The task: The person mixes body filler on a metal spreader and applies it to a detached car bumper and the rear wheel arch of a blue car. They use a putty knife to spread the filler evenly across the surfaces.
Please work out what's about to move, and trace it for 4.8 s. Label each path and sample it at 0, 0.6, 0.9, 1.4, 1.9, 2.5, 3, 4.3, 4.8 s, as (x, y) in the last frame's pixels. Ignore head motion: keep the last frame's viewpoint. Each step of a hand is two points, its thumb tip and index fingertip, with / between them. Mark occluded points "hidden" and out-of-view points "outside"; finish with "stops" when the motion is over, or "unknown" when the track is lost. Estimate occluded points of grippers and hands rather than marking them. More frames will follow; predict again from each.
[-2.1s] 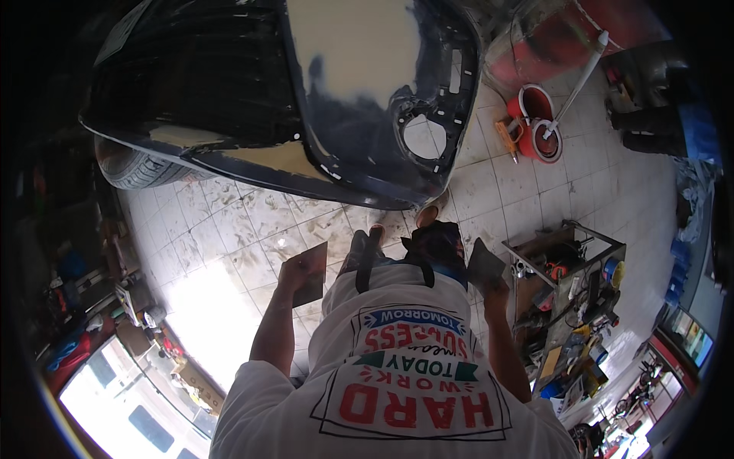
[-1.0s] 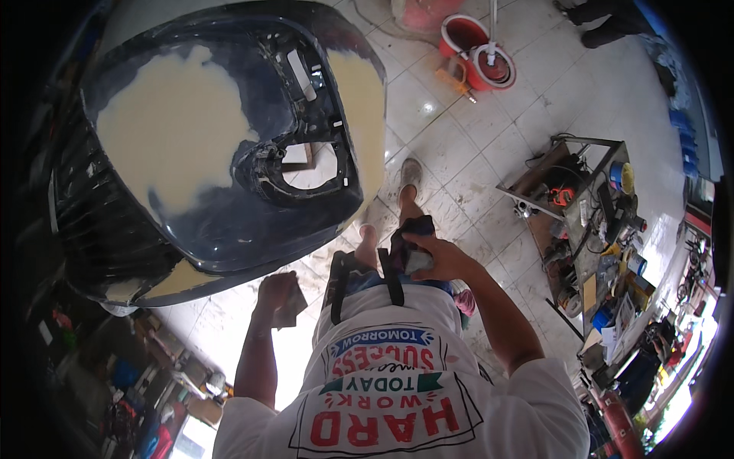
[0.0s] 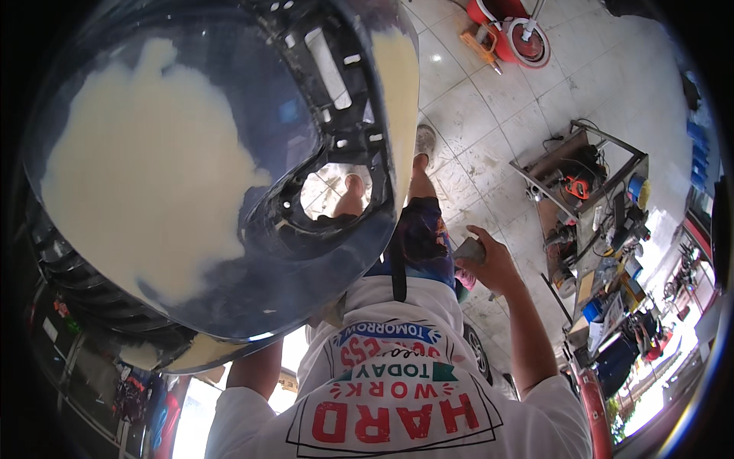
metal spreader with orange strip: (329, 313) (332, 306) (338, 306) (340, 300) (344, 295) (341, 289) (340, 295) (327, 291) (323, 280)
plain grey metal spreader: (469, 250) (424, 216) (416, 208) (406, 199) (413, 198) (447, 221) (426, 207) (472, 208) (464, 265)
left hand: (335, 279)/(326, 263) (356, 266)/(345, 246) (361, 264)/(351, 239) (361, 257)/(353, 241) (366, 257)/(355, 231) (365, 256)/(360, 228) (365, 253)/(356, 231) (369, 263)/(362, 231) (366, 257)/(361, 227)
right hand: (458, 263)/(466, 236) (413, 220)/(418, 211) (402, 213)/(414, 203) (395, 205)/(409, 195) (399, 203)/(413, 193) (423, 207)/(438, 198) (399, 197)/(414, 188) (453, 171)/(470, 170) (439, 221)/(412, 196)

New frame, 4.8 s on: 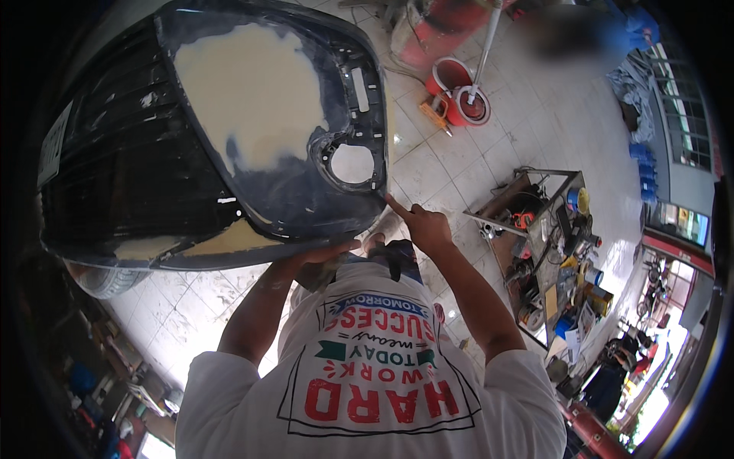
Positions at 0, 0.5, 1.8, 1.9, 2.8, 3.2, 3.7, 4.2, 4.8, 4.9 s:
metal spreader with orange strip: (317, 274) hidden (484, 246) (484, 246) (551, 313) (572, 319) (564, 264) (521, 282) (517, 284) (521, 271)
plain grey metal spreader: (435, 271) (432, 312) (511, 274) (513, 275) (563, 273) (573, 275) (544, 303) (515, 324) (514, 320) (520, 319)
left hand: (358, 245)/(350, 231) (296, 245)/(293, 252) (520, 226)/(499, 241) (519, 224)/(497, 239) (539, 321)/(561, 323) (558, 320)/(588, 314) (550, 272)/(576, 261) (501, 289)/(523, 258) (551, 272)/(547, 259) (563, 278)/(557, 269)
right hand: (412, 221)/(392, 198) (448, 300)/(454, 295) (538, 274)/(523, 254) (537, 278)/(523, 258) (579, 279)/(576, 255) (580, 281)/(582, 261) (561, 278)/(548, 264) (530, 287)/(520, 293) (519, 285)/(512, 286) (523, 284)/(516, 283)

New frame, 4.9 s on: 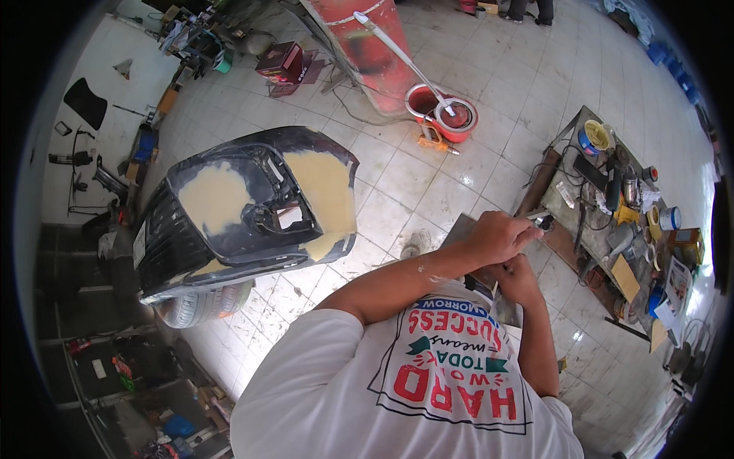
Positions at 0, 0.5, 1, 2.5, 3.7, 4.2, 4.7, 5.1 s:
metal spreader with orange strip: (471, 249) (488, 263) (554, 250) (512, 285) (510, 290) (494, 325) (508, 313) (503, 326)
plain grey metal spreader: (509, 310) (522, 320) (554, 311) (499, 329) (491, 331) (470, 365) (486, 353) (486, 360)
left hand: (536, 234)/(525, 227) (504, 218)/(493, 223) (386, 282)/(393, 293) (329, 183)/(323, 161) (353, 255)/(359, 248) (342, 178)/(336, 158) (345, 212)/(340, 185) (346, 233)/(341, 202)
right hand: (489, 264)/(490, 267) (506, 261)/(509, 282) (569, 261)/(561, 273) (521, 289)/(509, 295) (517, 295)/(506, 301) (500, 328)/(492, 330) (511, 319)/(500, 321) (509, 329)/(496, 331)

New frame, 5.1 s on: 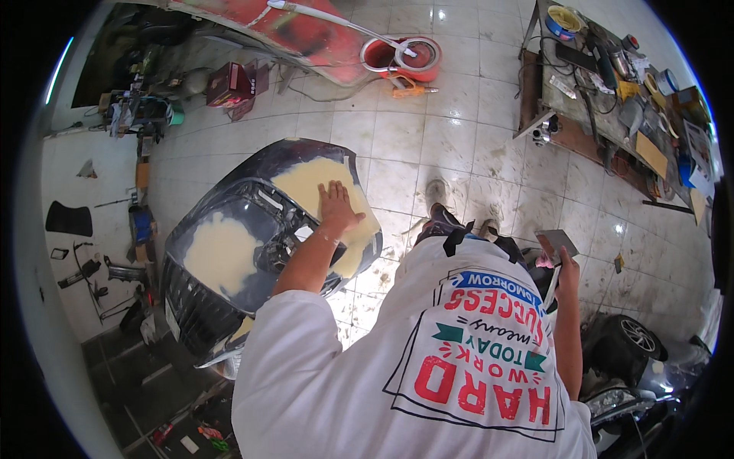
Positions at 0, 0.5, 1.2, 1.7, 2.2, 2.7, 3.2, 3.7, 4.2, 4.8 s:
metal spreader with orange strip: (556, 246) (551, 240) (543, 254) (545, 237) (545, 240) (549, 232) (552, 215) (553, 239) (550, 229) (513, 218)
plain grey metal spreader: (552, 287) (547, 282) (523, 296) (527, 281) (531, 281) (543, 270) (550, 255) (548, 276) (545, 268) (545, 295)
left hand: (362, 214)/(343, 186) (399, 284)/(399, 271) (343, 174)/(327, 155) (347, 192)/(333, 169) (354, 215)/(338, 188) (402, 296)/(403, 289) (334, 204)/(321, 186) (325, 183)/(307, 165) (403, 276)/(399, 266) (506, 250)/(526, 199)
right hand: (563, 246)/(552, 253) (557, 242)/(550, 250) (542, 255)/(538, 267) (544, 238)/(539, 254) (544, 240)/(540, 257) (552, 237)/(548, 240) (555, 219)/(552, 229) (554, 242)/(548, 252) (551, 230)/(547, 238) (536, 232)/(528, 254)

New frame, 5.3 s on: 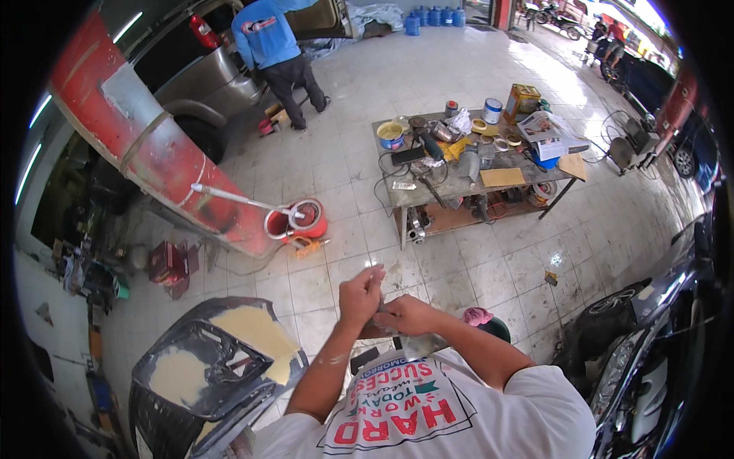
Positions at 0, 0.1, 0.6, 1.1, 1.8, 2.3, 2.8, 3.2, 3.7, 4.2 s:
metal spreader with orange strip: (376, 322) (372, 322) (374, 367) (358, 359) (351, 311) (393, 319) (429, 308) (407, 251) (352, 234) (340, 186)
plain grey metal spreader: (420, 343) (414, 347) (434, 383) (393, 372) (407, 359) (466, 321) (453, 295) (448, 263) (419, 223) (358, 173)
left hand: (376, 271)/(375, 264) (367, 276)/(366, 272) (351, 352)/(364, 344) (350, 360)/(371, 360) (354, 314)/(373, 329) (392, 330)/(389, 316) (434, 320)/(436, 305) (421, 280)/(425, 254) (352, 227)/(365, 237) (334, 182)/(347, 190)
right hand: (380, 317)/(392, 321) (373, 318)/(387, 323) (386, 359)/(396, 358) (408, 335)/(398, 347) (410, 373)/(411, 360) (467, 324)/(463, 308) (455, 288)/(444, 298) (455, 263)/(454, 255) (417, 225)/(419, 225) (359, 181)/(357, 174)

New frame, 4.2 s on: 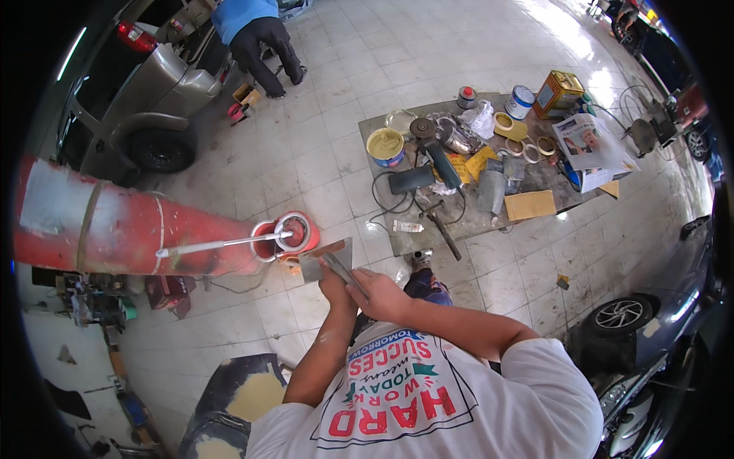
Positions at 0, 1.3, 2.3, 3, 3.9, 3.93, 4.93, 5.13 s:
metal spreader with orange strip: (325, 259) (404, 123) (400, 126) (398, 125) (370, 127) (368, 131) (317, 128) (299, 126)
plain grey metal spreader: (346, 275) (397, 152) (397, 165) (392, 166) (397, 129) (395, 124) (339, 132) (340, 132)
left hand: (315, 258)/(335, 260) (401, 127)/(401, 141) (404, 146)/(407, 131) (402, 141)/(402, 130) (369, 123)/(369, 121) (367, 125)/(367, 123) (309, 128)/(309, 120) (283, 127)/(285, 119)
right hand: (348, 294)/(345, 274) (394, 160)/(390, 155) (400, 164)/(396, 163) (391, 165)/(393, 162) (392, 137)/(400, 124) (391, 132)/(398, 118) (363, 177)/(330, 132) (367, 172)/(354, 126)

